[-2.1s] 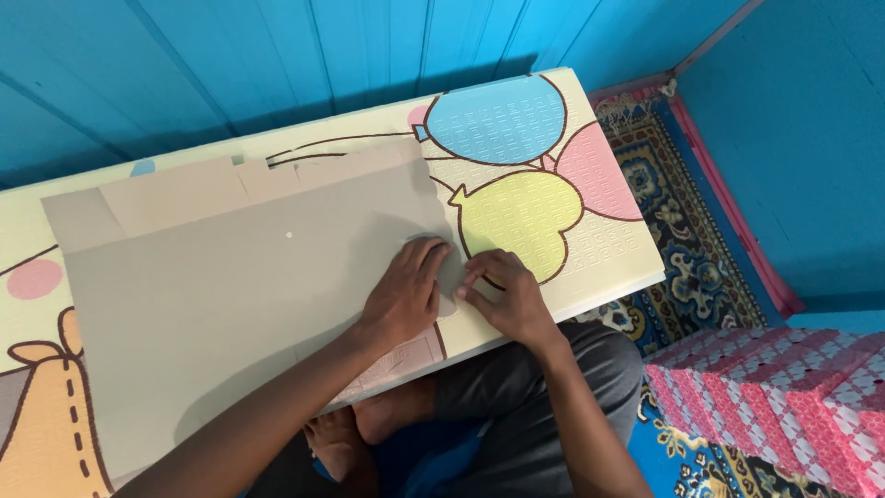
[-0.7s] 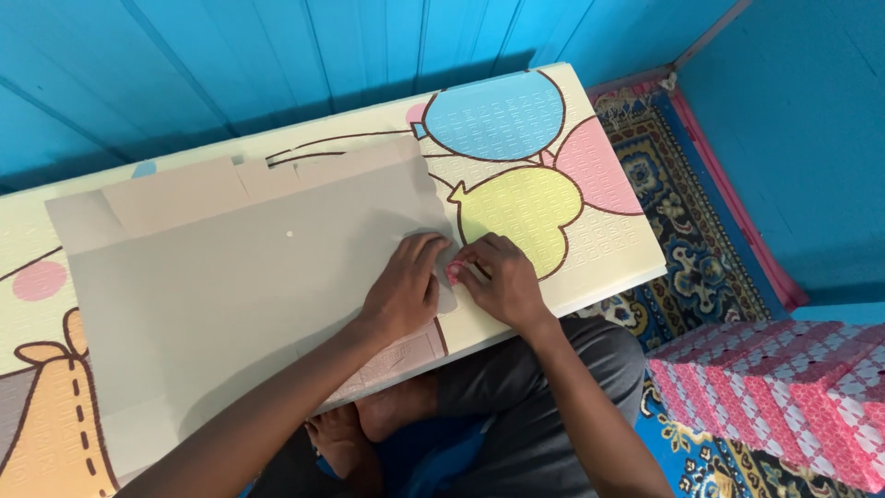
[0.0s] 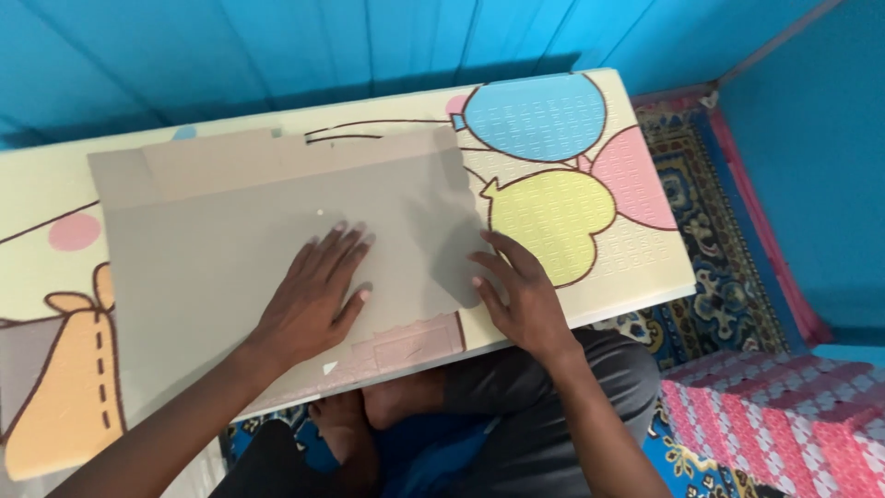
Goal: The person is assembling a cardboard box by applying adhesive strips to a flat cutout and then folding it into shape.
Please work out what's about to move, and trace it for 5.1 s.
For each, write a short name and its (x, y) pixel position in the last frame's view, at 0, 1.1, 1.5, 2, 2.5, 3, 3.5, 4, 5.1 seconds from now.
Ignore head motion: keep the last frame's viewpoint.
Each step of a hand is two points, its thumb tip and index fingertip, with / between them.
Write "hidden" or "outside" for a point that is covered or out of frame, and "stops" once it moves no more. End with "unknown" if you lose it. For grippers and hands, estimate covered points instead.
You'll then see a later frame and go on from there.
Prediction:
flat cardboard box cutout: (290, 270) (348, 250) (343, 247) (343, 246) (338, 247) (341, 244) stops
left hand: (369, 295)/(374, 251) (448, 324)/(444, 294) (441, 314)/(434, 287) (441, 307)/(436, 287) (438, 309)/(438, 291) (434, 302)/(445, 288) (435, 293)/(446, 288) (451, 286)/(451, 276) (439, 281)/(435, 256)
right hand: (480, 276)/(473, 260) (510, 294)/(503, 276) (502, 298)/(497, 271) (496, 300)/(498, 271) (492, 293)/(495, 273) (493, 285)/(490, 275) (490, 279)/(487, 277) (484, 272)/(489, 271) (499, 271)/(494, 251)

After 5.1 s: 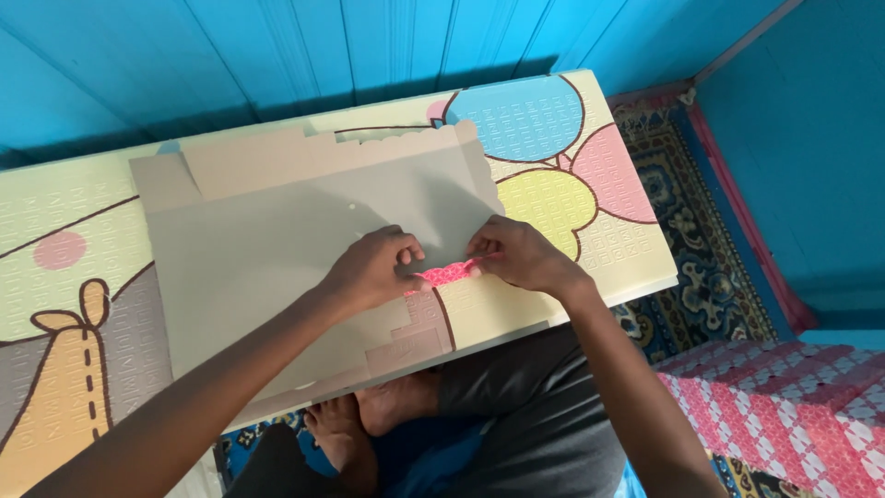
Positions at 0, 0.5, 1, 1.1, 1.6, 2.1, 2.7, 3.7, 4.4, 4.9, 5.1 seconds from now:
flat cardboard box cutout: (326, 253) (323, 251) (324, 255) (322, 254) (322, 254) (325, 255) (328, 255) (334, 270) (367, 262) (373, 255) (378, 254)
left hand: (422, 288)/(417, 263) (434, 292)/(439, 279) (436, 283)/(436, 260) (440, 287)/(433, 261) (439, 283)/(433, 260) (423, 291)/(419, 260) (412, 293)/(411, 260) (307, 405)/(302, 351) (363, 344)/(339, 298) (386, 339)/(361, 295) (428, 327)/(422, 289)
right hand: (481, 274)/(475, 255) (504, 272)/(497, 258) (501, 262)/(497, 258) (501, 261)/(497, 259) (458, 279)/(467, 261) (463, 282)/(468, 265) (468, 278)/(469, 257) (467, 276)/(476, 267) (488, 304)/(495, 293) (498, 305)/(504, 292) (505, 301)/(510, 293)

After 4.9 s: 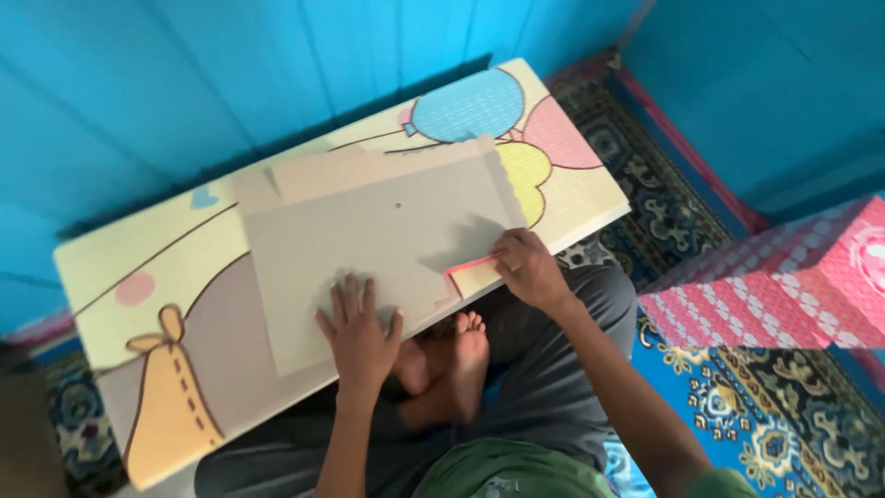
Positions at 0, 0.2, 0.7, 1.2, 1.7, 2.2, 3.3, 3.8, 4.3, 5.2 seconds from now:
flat cardboard box cutout: (380, 243) (384, 242) (391, 234) (394, 228) (397, 223) (403, 221) (401, 220) (402, 220) (406, 216) (413, 212)
left hand: (406, 312)/(377, 280) (439, 296)/(428, 265) (474, 272)/(461, 265) (477, 268)/(459, 260) (479, 272)/(460, 262) (474, 271)/(464, 263) stops
right hand: (493, 263)/(496, 251) (498, 258)/(501, 251) (510, 254)/(514, 247) (506, 251)/(510, 240) (510, 256)/(517, 244) (516, 259)/(520, 247) (518, 256)/(520, 245) (521, 258)/(523, 246) (624, 322)/(616, 319) (630, 325)/(638, 319)

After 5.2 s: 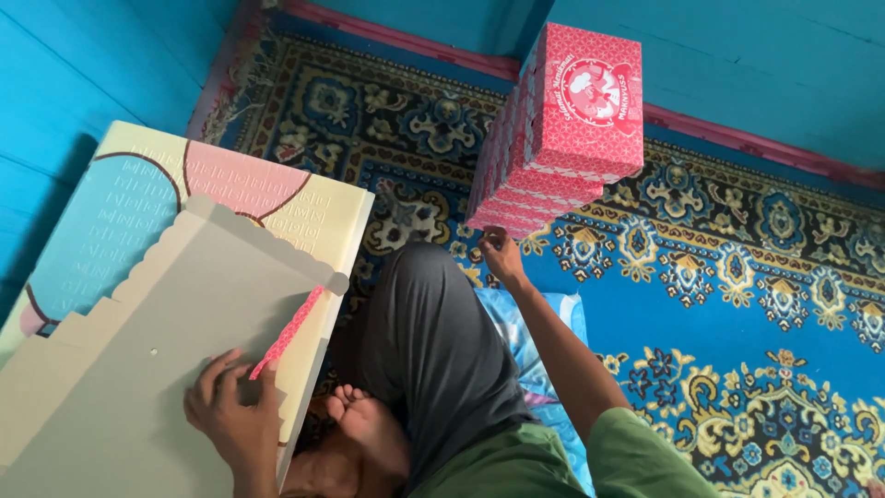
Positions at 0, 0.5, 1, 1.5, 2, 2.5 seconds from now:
flat cardboard box cutout: (141, 394) (150, 377) (166, 357) (176, 345) (173, 348) (99, 463)
stack of pink patterned boxes: (553, 138) (553, 123) (562, 114) (569, 119) (567, 122) (525, 139)
left hand: (271, 370)/(255, 377) (271, 366)/(258, 370) (275, 365)/(259, 372) (275, 363)/(255, 368) (272, 361)/(253, 366) (235, 409)/(216, 413)
right hand: (482, 243)/(488, 227) (491, 222)/(492, 205) (513, 190)/(500, 192) (521, 190)/(505, 203) (525, 194)/(495, 219) (408, 251)/(394, 276)

